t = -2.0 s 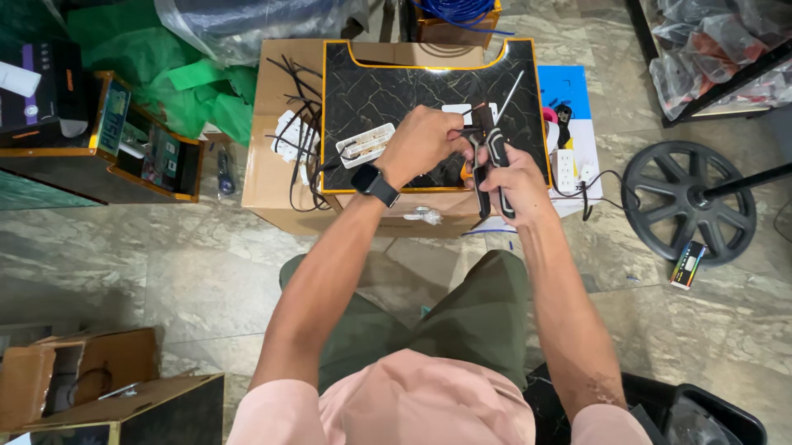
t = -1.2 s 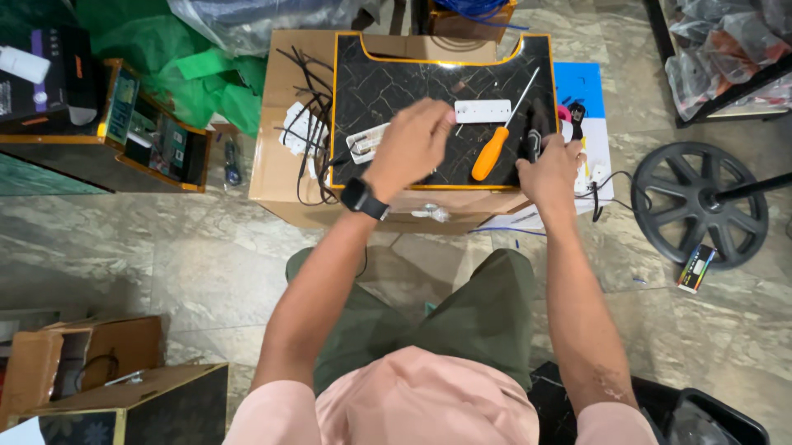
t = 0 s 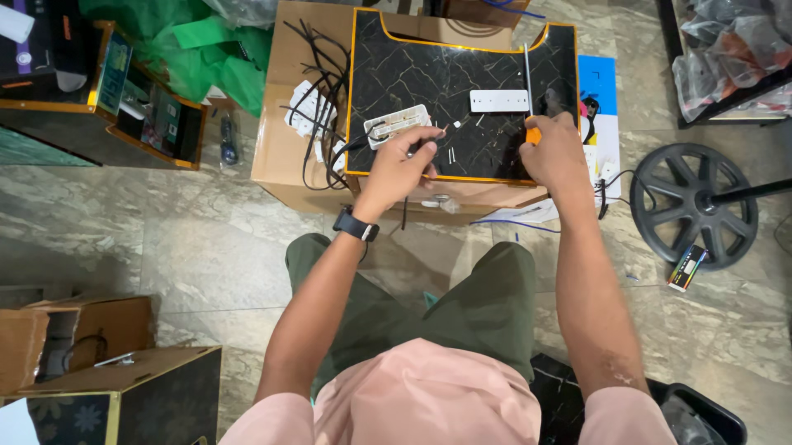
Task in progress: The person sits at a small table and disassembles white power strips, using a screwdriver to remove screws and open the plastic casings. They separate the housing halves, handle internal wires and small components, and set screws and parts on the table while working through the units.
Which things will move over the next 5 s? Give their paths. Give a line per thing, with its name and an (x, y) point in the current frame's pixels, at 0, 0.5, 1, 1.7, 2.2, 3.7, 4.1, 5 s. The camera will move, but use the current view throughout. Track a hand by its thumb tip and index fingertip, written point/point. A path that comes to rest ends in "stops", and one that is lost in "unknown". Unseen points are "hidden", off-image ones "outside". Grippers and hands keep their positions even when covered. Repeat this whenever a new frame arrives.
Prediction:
black cord with stripped ends: (418, 146) (435, 147) (447, 142) (448, 139) (450, 143) (453, 153) stops
left hand: (433, 146)/(443, 136) (455, 144)/(460, 132) (455, 144)/(441, 136) (454, 140)/(460, 138) (459, 146)/(458, 144) (461, 142)/(464, 141) stops
right hand: (529, 147)/(530, 124) (516, 121)/(521, 117) (483, 127)/(477, 120) (464, 128)/(459, 125) (470, 127)/(466, 128) (470, 133)/(468, 137) (469, 134)/(466, 137) (475, 130)/(469, 127)

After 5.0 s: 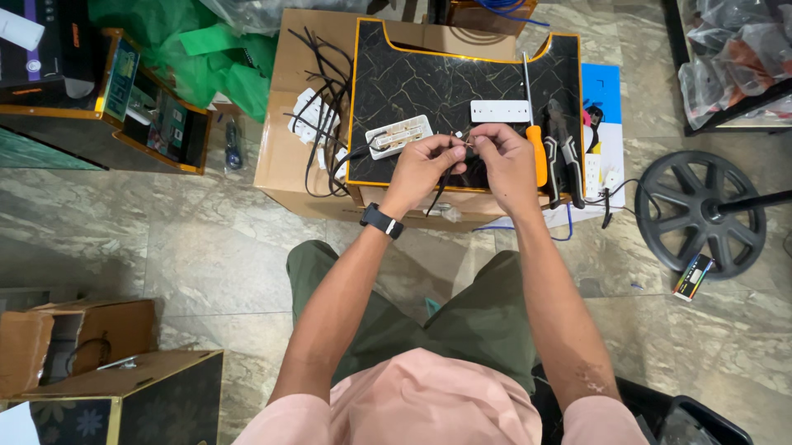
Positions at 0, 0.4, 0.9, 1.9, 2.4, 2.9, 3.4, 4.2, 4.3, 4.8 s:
black cord with stripped ends: (450, 161) (451, 161) (452, 162) (445, 166) (445, 170) (457, 158) (470, 157) (509, 113) (507, 121) (460, 138)
left hand: (460, 150)/(465, 146) (462, 150)/(467, 145) (463, 152)/(468, 147) (461, 149)/(464, 155) (465, 154)/(464, 162) (476, 164)/(474, 171) (468, 157)/(468, 151) (509, 116)/(510, 109) (505, 123)/(503, 116) (465, 147)/(480, 124)
right hand: (478, 139)/(472, 135) (482, 136)/(477, 133) (474, 145)/(476, 125) (475, 159)/(473, 145) (479, 166)/(479, 158) (483, 171)/(491, 168) (492, 156)/(493, 153) (524, 118)/(527, 116) (519, 125)/(523, 124) (511, 137)/(513, 136)

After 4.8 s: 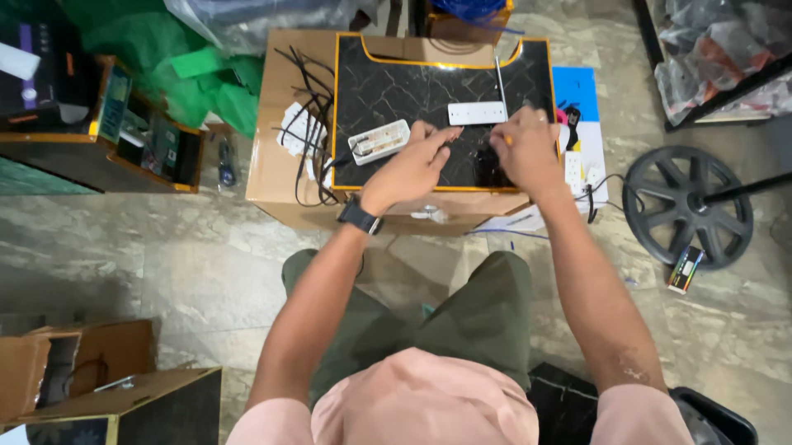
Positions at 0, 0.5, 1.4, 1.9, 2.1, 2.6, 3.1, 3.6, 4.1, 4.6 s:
black cord with stripped ends: (443, 142) (431, 149) (436, 147) (445, 151) (448, 157) (450, 159) (448, 158) (442, 160) (423, 171) (416, 182)
left hand: (449, 150)/(461, 128) (449, 159)/(456, 129) (450, 159)/(452, 134) (454, 165)/(450, 146) (460, 167)/(454, 147) (460, 168)/(457, 147) (456, 165)/(445, 149) (450, 166)/(436, 146) (434, 163)/(442, 162) (429, 164)/(436, 169)
right hand: (493, 140)/(495, 138) (490, 144)/(488, 141) (478, 128)/(483, 129) (470, 137)/(465, 132) (472, 147)/(470, 142) (467, 155)/(470, 149) (467, 158)/(464, 134) (462, 159)/(462, 153) (451, 162)/(444, 154) (461, 177)/(436, 164)

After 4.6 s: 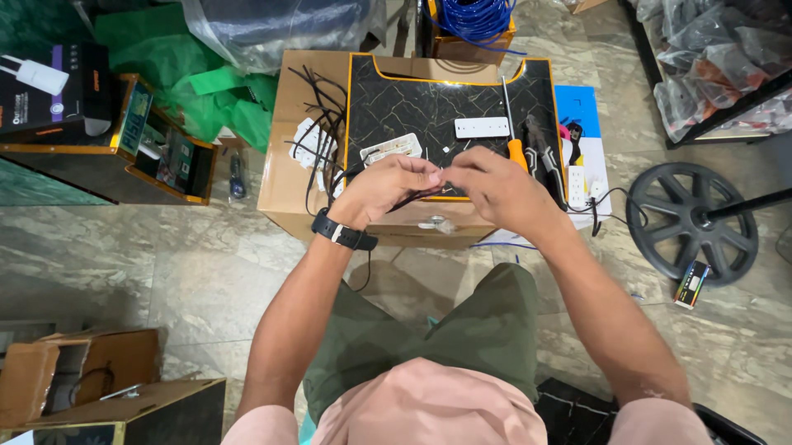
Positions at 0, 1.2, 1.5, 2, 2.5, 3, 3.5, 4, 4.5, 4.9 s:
black cord with stripped ends: (423, 193) (441, 176) (450, 180) (444, 176) (448, 185) (434, 179) (405, 168) (391, 157) (379, 161) (377, 146)
left hand: (436, 176)/(443, 180) (438, 174)/(437, 171) (436, 181)/(445, 175) (439, 175)/(435, 173) (442, 189)/(440, 182) (431, 170)/(430, 167) (413, 161)/(412, 157) (393, 162)/(386, 147) (390, 161)/(387, 147) (385, 152)/(386, 137)
right hand: (467, 188)/(443, 174) (451, 184)/(453, 173) (460, 168)/(464, 176) (454, 181)/(454, 172) (459, 188)/(463, 187) (454, 188)/(453, 177) (435, 175)/(436, 172) (435, 157)/(441, 156) (552, 152)/(550, 148) (532, 170)/(542, 166)

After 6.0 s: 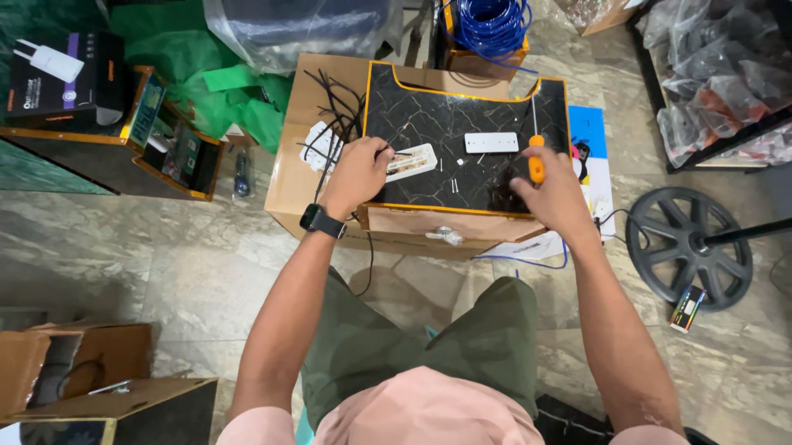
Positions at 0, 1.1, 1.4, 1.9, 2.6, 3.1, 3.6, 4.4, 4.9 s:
orange-handled screwdriver: (536, 138) (456, 131) (450, 134) (452, 134) (453, 130) (444, 110) (436, 106) (438, 109) (423, 103)
left hand: (391, 151)/(386, 153) (399, 153)/(395, 155) (397, 154)/(392, 157) (397, 154)/(394, 156) (398, 155)/(393, 157) (399, 164)/(402, 157) (401, 157)/(399, 154) (404, 156)/(392, 155) (403, 159)/(392, 157)
right hand: (516, 183)/(528, 156) (474, 124)/(483, 106) (472, 127)/(482, 108) (472, 127)/(482, 108) (471, 115)/(481, 95) (455, 90)/(483, 40) (450, 68)/(476, 55) (447, 78)/(480, 59) (428, 68)/(451, 51)

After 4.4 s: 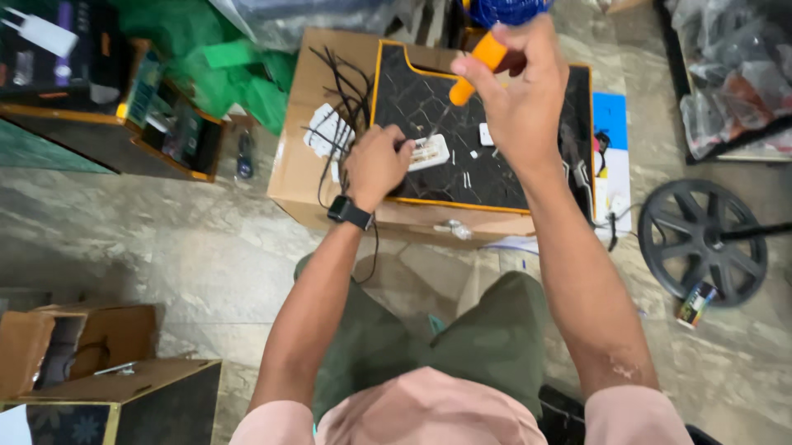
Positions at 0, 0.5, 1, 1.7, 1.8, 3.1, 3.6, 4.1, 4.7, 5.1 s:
right hand: (464, 63)/(501, 42) (445, 53)/(471, 34) (487, 66)/(509, 43) (473, 63)/(503, 35) (474, 72)/(499, 43) (483, 87)/(506, 64) (478, 79)/(505, 52) (470, 77)/(514, 49) (477, 89)/(524, 71) (462, 79)/(488, 57)

